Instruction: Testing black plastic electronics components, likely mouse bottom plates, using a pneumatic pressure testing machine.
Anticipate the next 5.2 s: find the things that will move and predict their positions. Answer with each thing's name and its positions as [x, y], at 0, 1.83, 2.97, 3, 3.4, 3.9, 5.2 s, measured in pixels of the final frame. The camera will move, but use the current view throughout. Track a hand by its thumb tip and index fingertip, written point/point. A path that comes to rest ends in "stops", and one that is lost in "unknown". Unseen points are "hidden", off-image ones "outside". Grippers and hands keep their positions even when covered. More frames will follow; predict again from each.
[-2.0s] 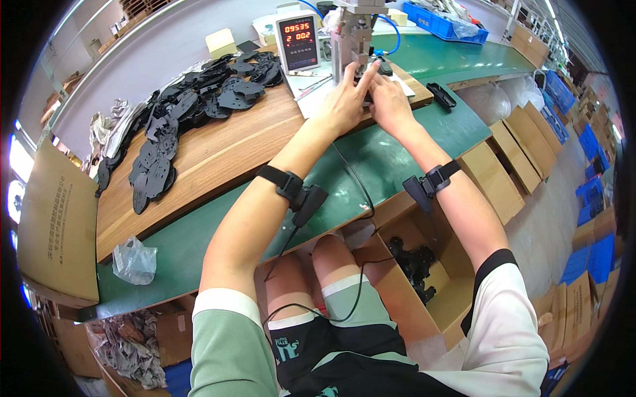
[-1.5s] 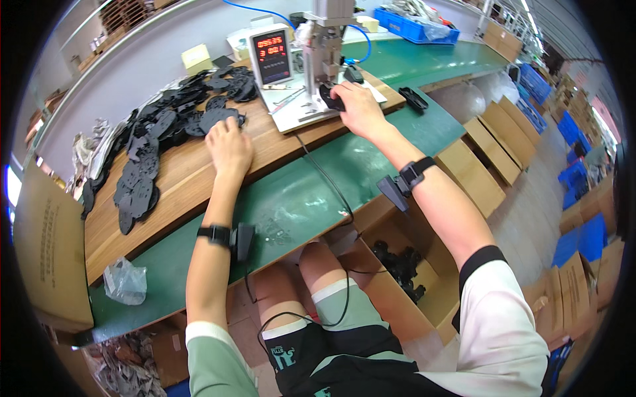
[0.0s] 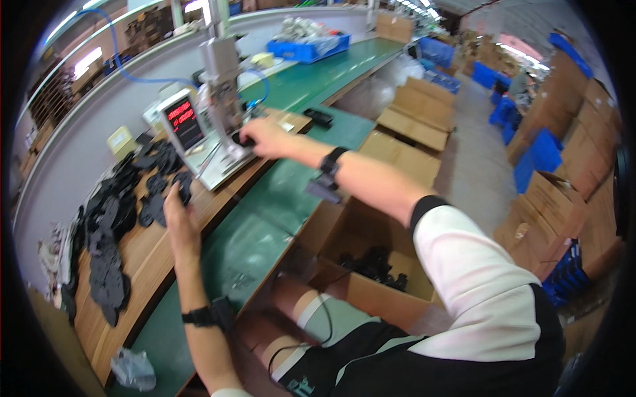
black plastic mouse plate: [182, 189] [248, 150] [241, 147] [242, 148] [241, 145] [336, 211] hidden
black plastic mouse plate: hidden [169, 217] [169, 217] [169, 217] [169, 217] [169, 217] [179, 225]
left hand: [188, 206]/[177, 182] [248, 157]/[252, 127] [175, 229]/[157, 218] [175, 229]/[157, 218] [175, 227]/[156, 216] [177, 223]/[151, 214] [158, 225]/[150, 230]
right hand: [255, 146]/[243, 140] [266, 164]/[256, 146] [258, 152]/[244, 146] [259, 152]/[244, 147] [258, 147]/[244, 144] [347, 217]/[340, 205] [203, 238]/[186, 223]

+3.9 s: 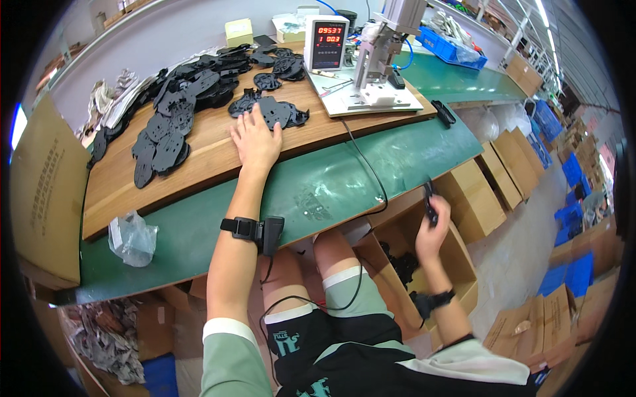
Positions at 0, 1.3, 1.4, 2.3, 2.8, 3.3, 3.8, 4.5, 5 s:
black plastic mouse plate: [290, 115] [285, 126] [293, 141] [382, 91] [381, 92] [381, 93] [379, 91] [380, 91] [434, 208]
black plastic mouse plate: [272, 111] [251, 109] [254, 109] [285, 121] [288, 124] [289, 121] [278, 113] [281, 114] [315, 104]
left hand: [276, 124]/[254, 102] [259, 115]/[246, 115] [263, 115]/[252, 106] [282, 133]/[282, 113] [291, 138]/[287, 115] [294, 133]/[290, 118] [285, 123]/[280, 110] [282, 123]/[285, 105] [305, 124]/[314, 107]
right hand: [430, 213]/[433, 199] [297, 151]/[289, 129] [312, 162]/[301, 142] [392, 102]/[385, 93] [389, 104]/[384, 94] [389, 106]/[383, 95] [388, 105]/[383, 94] [388, 104]/[383, 95] [433, 221]/[435, 211]

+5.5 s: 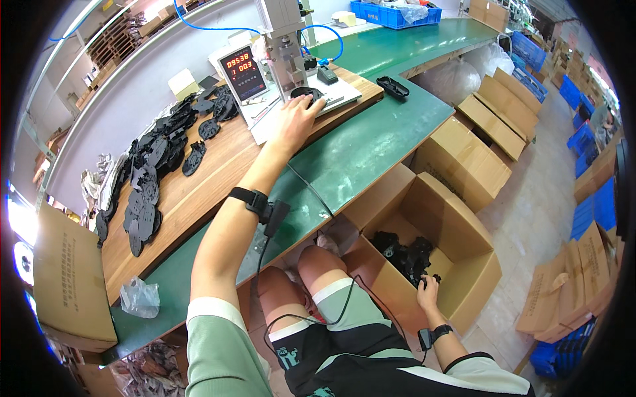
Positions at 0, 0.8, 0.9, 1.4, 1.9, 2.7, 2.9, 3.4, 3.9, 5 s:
black plastic mouse plate: [306, 97] [305, 98] [307, 99] [305, 100] [308, 107] [308, 100] [309, 100] [310, 99] [375, 181] hidden
black plastic mouse plate: [194, 158] [194, 158] [194, 158] [194, 158] [194, 158] [218, 170] [226, 167] [224, 166] [289, 119] [301, 99]
left hand: [311, 113]/[319, 99] [306, 113]/[317, 100] [307, 113]/[319, 99] [302, 113]/[314, 97] [302, 113]/[303, 93] [237, 183]/[225, 170] [246, 189]/[234, 170] [226, 173]/[222, 155] [291, 140]/[299, 117] [305, 117]/[315, 94]
right hand: [421, 282]/[422, 276] [455, 372]/outside [443, 390]/outside [346, 334]/[317, 332] [318, 111]/[307, 99] [323, 110]/[310, 100] [324, 109]/[310, 100] [324, 108]/[312, 100] [382, 186]/[384, 177] [370, 205]/[369, 192]

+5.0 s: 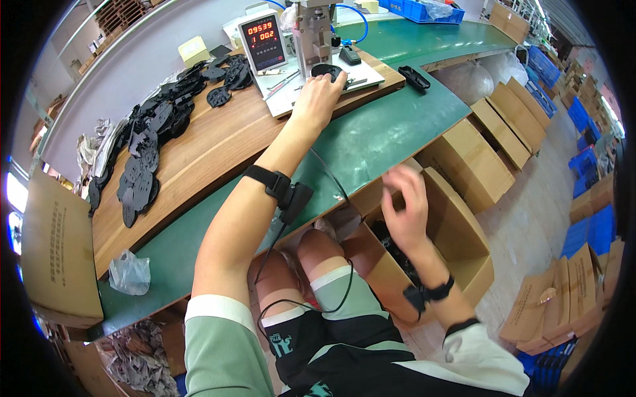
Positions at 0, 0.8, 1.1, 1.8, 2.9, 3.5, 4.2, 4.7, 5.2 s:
black plastic mouse plate: hidden hidden hidden hidden hidden [154, 192] [210, 156] [223, 141] [238, 153]
black plastic mouse plate: hidden hidden hidden hidden hidden hidden hidden [220, 129] [241, 135]
dark gray plastic mouse plate: hidden hidden hidden hidden hidden hidden [178, 181] [188, 160] [188, 160]
black plastic mouse plate: hidden hidden hidden hidden hidden hidden [219, 126] [247, 105] [247, 105]
left hand: [327, 93]/[342, 72] [236, 157]/[229, 142] [234, 157]/[229, 144] [234, 165]/[230, 149] [236, 164]/[230, 147] [162, 174]/[126, 160] [218, 143]/[196, 142] [221, 136]/[200, 127] [228, 141]/[221, 129]
right hand: [387, 192]/[389, 178] [347, 88]/[335, 76] [352, 92]/[337, 79] [345, 87]/[334, 78] [395, 262]/[400, 263] [387, 266]/[397, 266] [387, 266]/[396, 268] [386, 267]/[397, 268] [347, 242]/[343, 235]

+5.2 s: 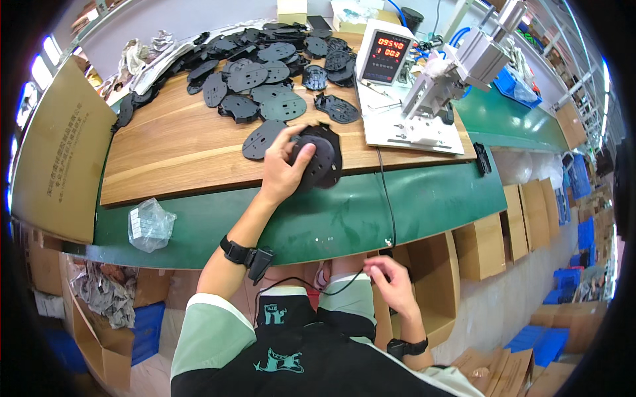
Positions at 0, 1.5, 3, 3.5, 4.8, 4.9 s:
black plastic mouse plate: [316, 161] [430, 133] [431, 131] [427, 128] stops
black plastic mouse plate: [326, 145] [332, 150] [320, 133] [314, 143] [336, 155] [336, 153]
left hand: [313, 146]/[307, 127] [328, 157]/[328, 146] [315, 141]/[316, 118] [317, 148]/[327, 129] [330, 166]/[337, 145] [330, 165]/[335, 142]
right hand: [369, 272]/[367, 263] [435, 147]/[434, 135] [435, 143]/[431, 128] stops

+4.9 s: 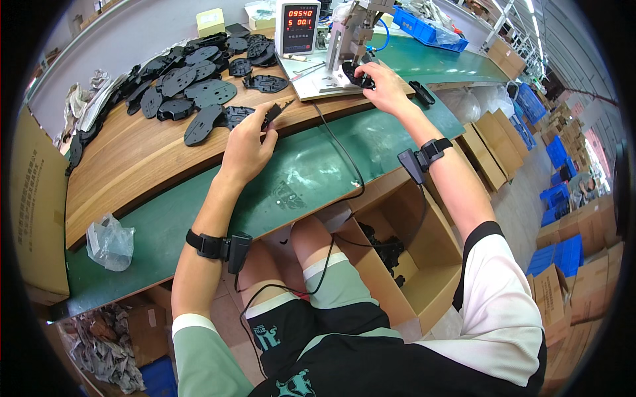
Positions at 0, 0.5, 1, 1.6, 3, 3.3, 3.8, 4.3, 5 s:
black plastic mouse plate: [358, 75] [354, 65] [415, 248] [392, 277] hidden hidden hidden hidden hidden
black plastic mouse plate: [275, 114] [284, 103] [365, 74] [353, 71] [358, 77] stops
black plastic mouse plate: [238, 118] [238, 118] [238, 118] [238, 118] [238, 118] [238, 118] [238, 118] [232, 115] [260, 110]
left hand: [273, 128]/[271, 104] [279, 116]/[288, 91] [354, 89]/[374, 80] [351, 87]/[364, 77] [288, 122]/[291, 110] [286, 120]/[287, 113] [283, 120]/[286, 114] [265, 123]/[263, 108] [281, 131]/[272, 112]
right hand: [367, 88]/[359, 75] [362, 75]/[354, 65] [415, 252]/[418, 244] [386, 275]/[386, 271] [367, 93]/[359, 81] stops

